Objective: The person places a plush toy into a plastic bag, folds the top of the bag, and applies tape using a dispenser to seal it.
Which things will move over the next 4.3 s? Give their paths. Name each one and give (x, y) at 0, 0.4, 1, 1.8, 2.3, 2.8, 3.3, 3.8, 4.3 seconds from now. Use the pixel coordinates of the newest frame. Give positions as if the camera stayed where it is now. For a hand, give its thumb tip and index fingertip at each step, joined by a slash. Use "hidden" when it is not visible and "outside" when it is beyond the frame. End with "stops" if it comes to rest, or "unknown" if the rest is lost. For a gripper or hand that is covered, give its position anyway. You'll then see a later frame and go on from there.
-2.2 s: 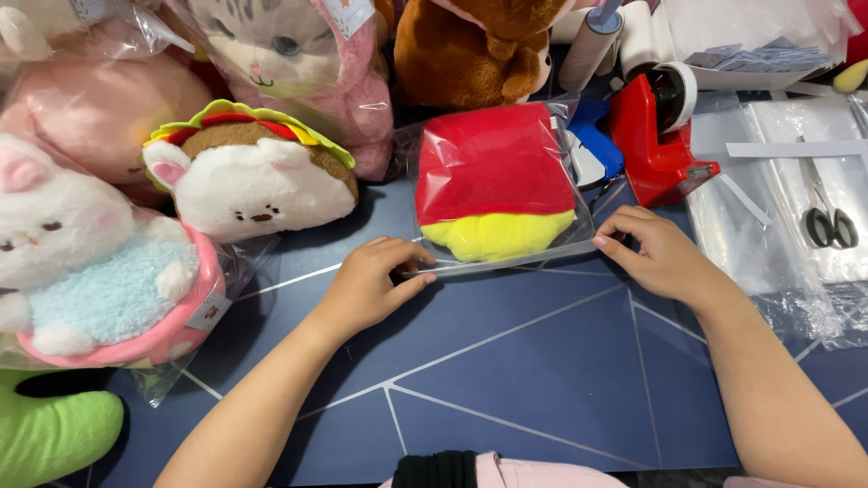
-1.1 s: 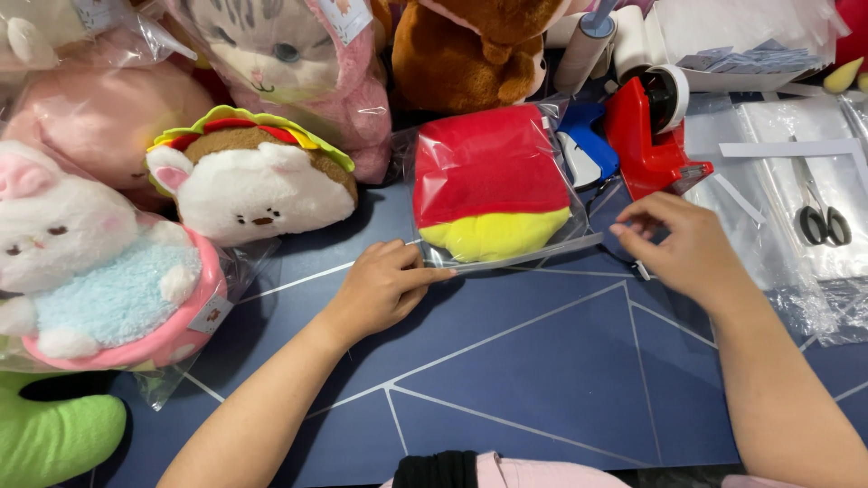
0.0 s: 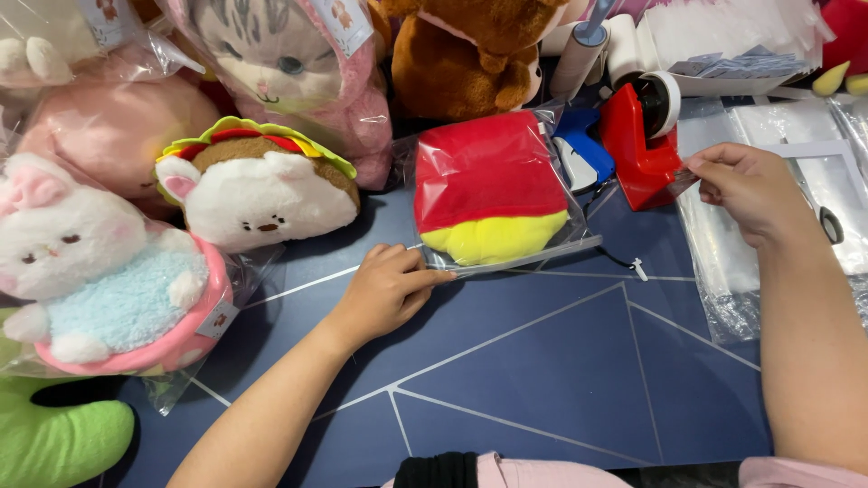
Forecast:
right hand: (687, 160)/(686, 171) (693, 164)/(690, 168) (700, 169)/(703, 177) (697, 183)/(695, 190) (700, 191)/(695, 197) (685, 196)/(684, 200) (681, 194)/(682, 199) (683, 193)/(685, 199) (688, 194)/(689, 197)

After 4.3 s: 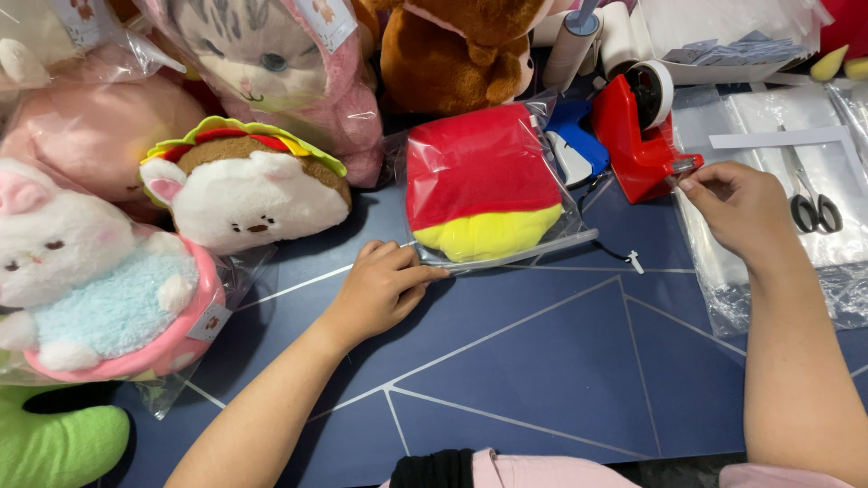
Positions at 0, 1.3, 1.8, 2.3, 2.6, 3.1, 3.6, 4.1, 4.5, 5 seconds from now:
piece of clear tape: hidden hidden hidden hidden (695, 188) (698, 183) (565, 250) (558, 245) stops
right hand: (685, 184)/(687, 187) (684, 184)/(684, 187) (688, 184)/(687, 190) (682, 196)/(679, 197) (706, 197)/(705, 203) (706, 190)/(710, 190) (574, 252)/(571, 260) (563, 249)/(563, 249) (562, 243)/(559, 240) (559, 242)/(560, 240)

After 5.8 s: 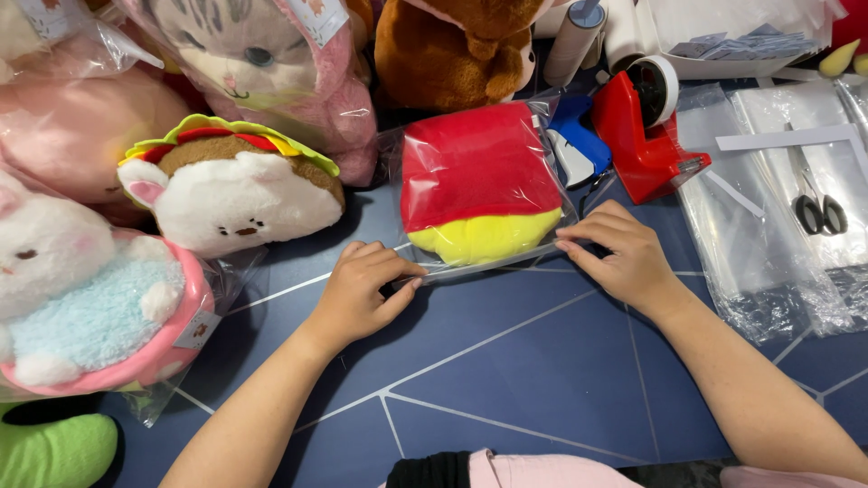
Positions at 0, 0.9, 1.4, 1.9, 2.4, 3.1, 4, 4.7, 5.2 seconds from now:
right hand: (562, 240)/(558, 236) (565, 237)/(559, 244) (565, 236)/(554, 236) (568, 236)/(549, 230) (585, 223)/(570, 223) (583, 224)/(571, 223) (704, 165)/(692, 165) (708, 152)/(684, 153) (697, 156)/(682, 156)

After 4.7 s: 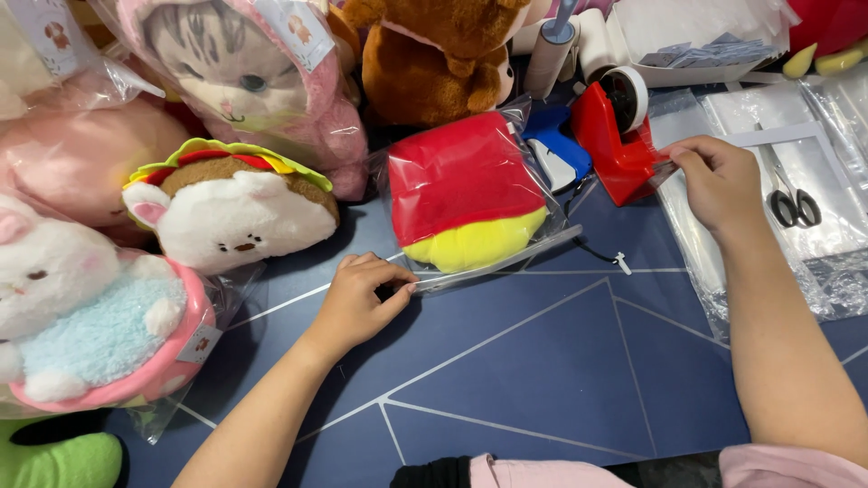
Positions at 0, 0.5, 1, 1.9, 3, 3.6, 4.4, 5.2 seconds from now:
left hand: (412, 288)/(414, 286) (424, 293)/(408, 291) (425, 294)/(412, 293) (419, 293)/(408, 297) (414, 289)/(385, 287) stops
right hand: (682, 153)/(661, 155) (673, 157)/(659, 158) (670, 155)/(658, 160) (667, 153)/(660, 159) (670, 150)/(669, 161) (672, 155)/(665, 161) (674, 158)/(670, 167) (671, 179)/(667, 183)

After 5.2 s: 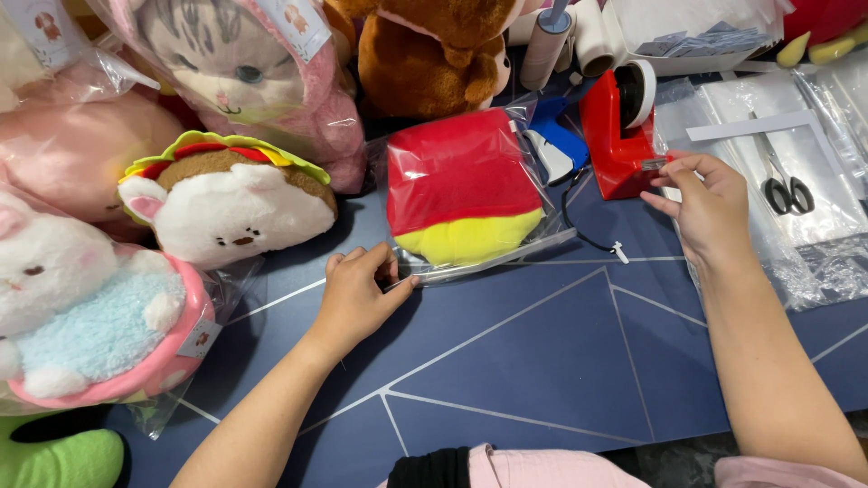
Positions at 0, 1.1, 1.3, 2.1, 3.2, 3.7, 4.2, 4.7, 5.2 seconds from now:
piece of clear tape: hidden hidden hidden hidden (673, 171) (689, 169) (476, 277) (459, 265) (461, 258)
left hand: (414, 282)/(388, 284) (414, 283)/(388, 284) (413, 283)/(388, 284) (414, 283)/(387, 285) (413, 285)/(395, 281) (410, 281)/(380, 284) (404, 284)/(390, 261) (414, 298)/(389, 230) (403, 288)/(391, 244)
right hand: (666, 169)/(662, 173) (656, 174)/(654, 178) (654, 174)/(654, 181) (651, 175)/(651, 181) (678, 180)/(682, 186) (700, 173)/(697, 178) (480, 281)/(478, 282) (465, 270)/(460, 261) (467, 265)/(463, 251)

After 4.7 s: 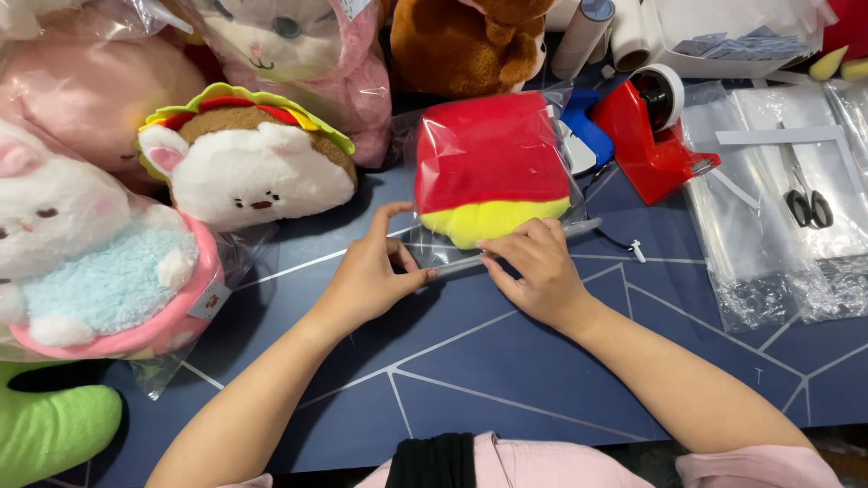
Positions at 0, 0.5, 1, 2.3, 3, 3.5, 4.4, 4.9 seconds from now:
red and yellow fries plush in a clear plastic bag: (488, 174) (486, 171) (484, 171) (486, 173) (486, 177) (484, 177) (479, 175) (477, 198)
left hand: (433, 280)/(413, 209) (422, 269)/(412, 223) (422, 267)/(407, 248) (437, 272)/(423, 254) (444, 279)/(450, 269) (447, 285)/(452, 269) (448, 295)/(448, 277) (443, 277)/(436, 246)
right hand: (485, 256)/(482, 247) (487, 252)/(486, 237) (487, 244)/(504, 199) (469, 276)/(465, 275) (470, 272)/(465, 270) (470, 272)/(485, 275) (464, 262)/(503, 276) (519, 253)/(527, 211)

